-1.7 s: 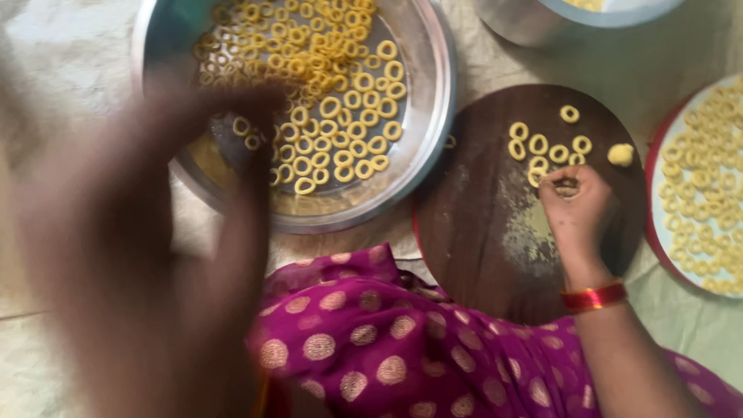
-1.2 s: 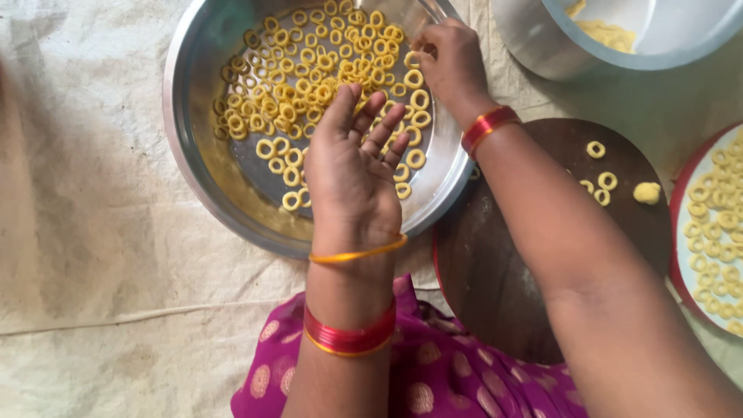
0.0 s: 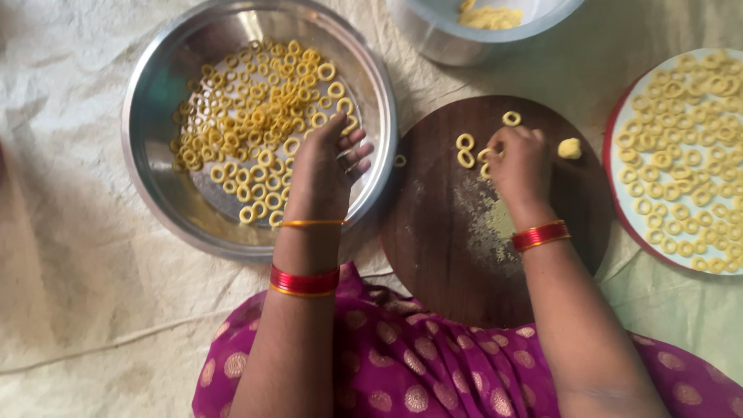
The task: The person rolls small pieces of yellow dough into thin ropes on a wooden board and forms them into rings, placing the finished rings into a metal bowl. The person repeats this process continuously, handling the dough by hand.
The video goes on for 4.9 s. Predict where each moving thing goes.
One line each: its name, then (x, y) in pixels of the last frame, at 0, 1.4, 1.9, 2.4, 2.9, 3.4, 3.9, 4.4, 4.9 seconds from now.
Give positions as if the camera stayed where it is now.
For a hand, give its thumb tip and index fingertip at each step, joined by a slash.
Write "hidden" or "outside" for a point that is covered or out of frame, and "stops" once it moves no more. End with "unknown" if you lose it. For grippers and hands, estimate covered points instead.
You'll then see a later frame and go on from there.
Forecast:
yellow dough ring: (485, 154) (195, 201) (201, 187) stops
yellow dough ring: (464, 142) (464, 142) (464, 142) (444, 126) (223, 149) (214, 156) (207, 163) (200, 169) (200, 169)
yellow dough ring: (467, 159) (467, 159) (467, 159) (467, 159) (467, 159) (467, 159) (467, 159) (448, 126) (171, 155)
left hand: (339, 116)/(349, 119) (282, 84)/(301, 98) (187, 92)/(221, 84) (189, 83)/(208, 81) outside/(19, 110) (74, 112)/(97, 110) (69, 110)/(89, 112) (206, 60)/(224, 67) (355, 54)/(355, 56)
right hand: (491, 152)/(495, 144) (198, 192)/(196, 189) (354, 121)/(353, 117) (455, 127)/(457, 120) (225, 152)/(224, 142) (177, 162)/(177, 161) (459, 121)/(460, 112) (462, 122)/(463, 111) (183, 152)/(181, 142)

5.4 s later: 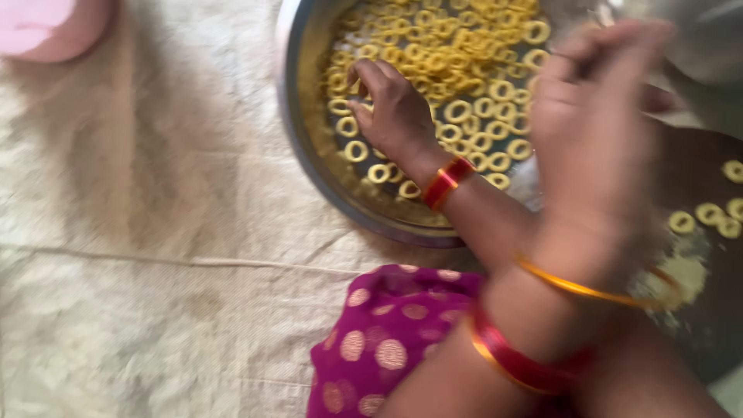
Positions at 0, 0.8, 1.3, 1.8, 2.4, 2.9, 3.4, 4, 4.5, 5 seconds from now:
yellow dough ring: (681, 222) (677, 235) (674, 240) (527, 147) (498, 144) (498, 140) (532, 137) stops
left hand: (638, 49)/(623, 49) (505, 18)/(493, 31) (490, 30)/(483, 39) (499, 20)/(495, 28) (507, 18)/(505, 30) (510, 15)/(511, 26) (511, 12)/(511, 23) (569, 2)/(557, 8) (606, 57)/(593, 60) (604, 210)/(576, 199)
right hand: (354, 103)/(359, 87) (689, 246)/(698, 230) (679, 238)/(696, 228) (536, 142)/(545, 126) (509, 144)/(520, 131) (511, 139)/(521, 127) (522, 144)/(529, 137) (572, 227)/(565, 213) outside outside

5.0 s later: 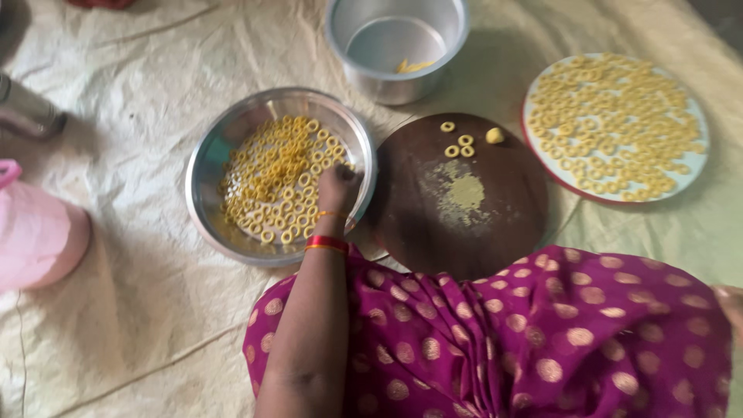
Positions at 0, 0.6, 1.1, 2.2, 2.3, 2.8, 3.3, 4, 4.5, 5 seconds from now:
yellow dough ring: (452, 151) (452, 151) (452, 151) (452, 151) (452, 151) (452, 151) (452, 151) (444, 147) (427, 136) (341, 151)
left hand: (361, 174)/(350, 179) (355, 240)/(346, 234) (345, 231)/(339, 227) (373, 239)/(372, 240) (370, 237)/(369, 237) (363, 244)/(360, 244) (366, 206)/(362, 209) (287, 107)/(291, 116) (326, 142)/(323, 148) (312, 151)/(308, 156)
right hand: (719, 292)/(714, 288) outside outside (439, 284)/(462, 282) (446, 290)/(465, 297) (448, 268)/(455, 271) (441, 273)/(446, 280) (440, 142)/(434, 137) (425, 135)/(423, 129) (343, 149)/(340, 143)

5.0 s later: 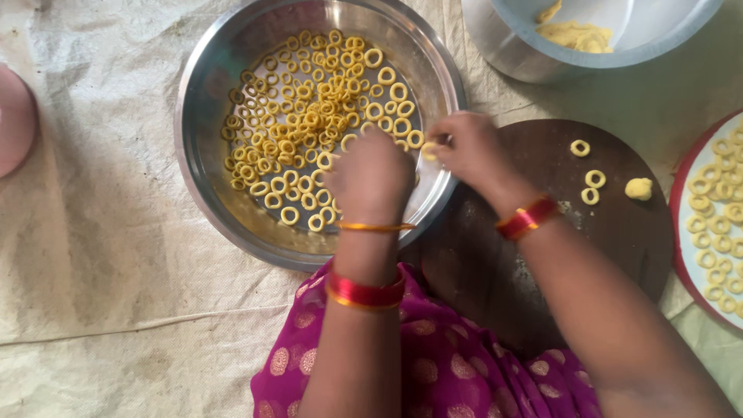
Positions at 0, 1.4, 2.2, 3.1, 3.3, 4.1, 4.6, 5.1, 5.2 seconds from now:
yellow dough ring: (431, 151) (443, 168) stops
yellow dough ring: (579, 147) (578, 158) (419, 121) hidden hidden hidden hidden hidden hidden
yellow dough ring: (594, 179) (594, 179) (594, 179) (606, 188) (505, 175) hidden hidden hidden hidden
yellow dough ring: (590, 196) (590, 196) (590, 196) (590, 196) (590, 196) (590, 196) (611, 213) (601, 217) (597, 201)
left hand: (395, 153)/(383, 150) (413, 141)/(399, 146) (406, 128)/(396, 139) (411, 140)/(398, 139) (407, 129)/(396, 127) (397, 121)/(389, 122) (399, 128)/(388, 129) (425, 140)/(416, 144) (430, 139)/(424, 140)
right hand: (434, 148)/(434, 137) (585, 159)/(593, 153) (421, 117)/(421, 114) (601, 188)/(605, 180) (505, 170)/(511, 156) (437, 202)/(441, 200) (628, 219)/(626, 210) (602, 216)/(614, 213) (598, 201)/(607, 201)

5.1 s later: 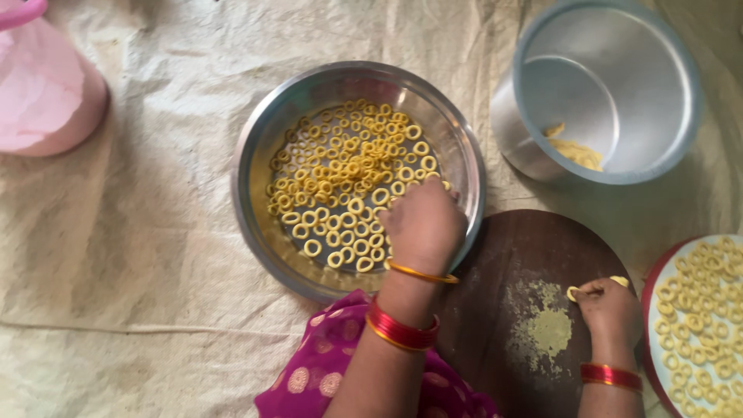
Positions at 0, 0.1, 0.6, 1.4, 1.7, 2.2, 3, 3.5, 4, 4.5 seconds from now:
small yellow dough ball: (620, 281) (620, 281) (620, 281) (620, 281) (630, 291) (587, 378) hidden hidden (499, 265) (508, 265)
yellow dough ring: (574, 294) (571, 278) (318, 246) (350, 248) stops
left hand: (450, 198)/(439, 199) (455, 197)/(448, 197) (486, 212)/(475, 198) (481, 203)/(461, 190) (470, 232)/(459, 222) (444, 241)/(430, 232) (491, 243)/(482, 244) (497, 244)/(485, 242) (472, 228)/(461, 225) (485, 234)/(470, 230)
right hand: (575, 293)/(584, 291) (573, 278)/(579, 280) (334, 255)/(335, 245) (414, 265)/(416, 256) (617, 282)/(633, 277) (588, 351)/(578, 354) (486, 262)/(489, 254) (479, 260)/(486, 251) (481, 258)/(489, 249) (495, 256)/(498, 245)

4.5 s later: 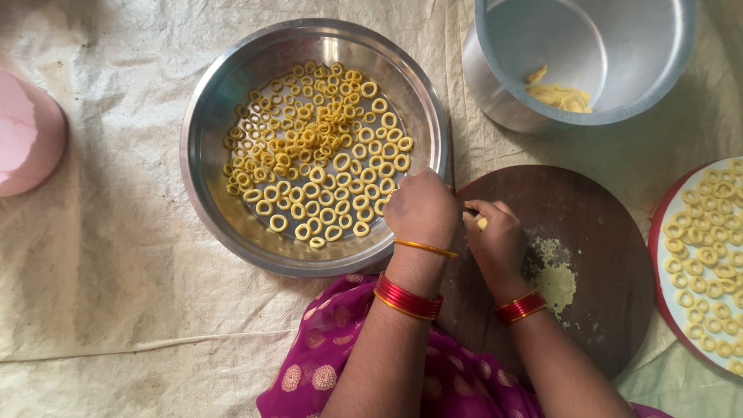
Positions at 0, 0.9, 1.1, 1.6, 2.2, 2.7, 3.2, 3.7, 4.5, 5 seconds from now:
small yellow dough ball: (482, 223) (495, 235) (478, 246) (534, 260) (604, 331) (597, 319) (596, 319) (594, 315) (582, 315) (588, 316)
yellow dough ring: (464, 230) (464, 230) (465, 242) (503, 253) (641, 295) (624, 291) (619, 290) (603, 283) (602, 289) (599, 293)
left hand: (446, 195)/(433, 194) (452, 207)/(444, 207) (451, 204)/(444, 204) (503, 214)/(491, 222) (608, 291)/(608, 294) (587, 285)/(585, 285) (581, 284)/(580, 282) (570, 280)/(569, 273) (567, 286)/(565, 278) (561, 289)/(558, 282)
right hand: (467, 216)/(469, 204) (471, 229)/(470, 221) (461, 244)/(468, 238) (515, 256)/(510, 251) (627, 304)/(615, 297) (605, 298)/(594, 293) (605, 297)/(593, 292) (614, 292)/(594, 283) (590, 294)/(579, 291) (585, 300)/(584, 286)

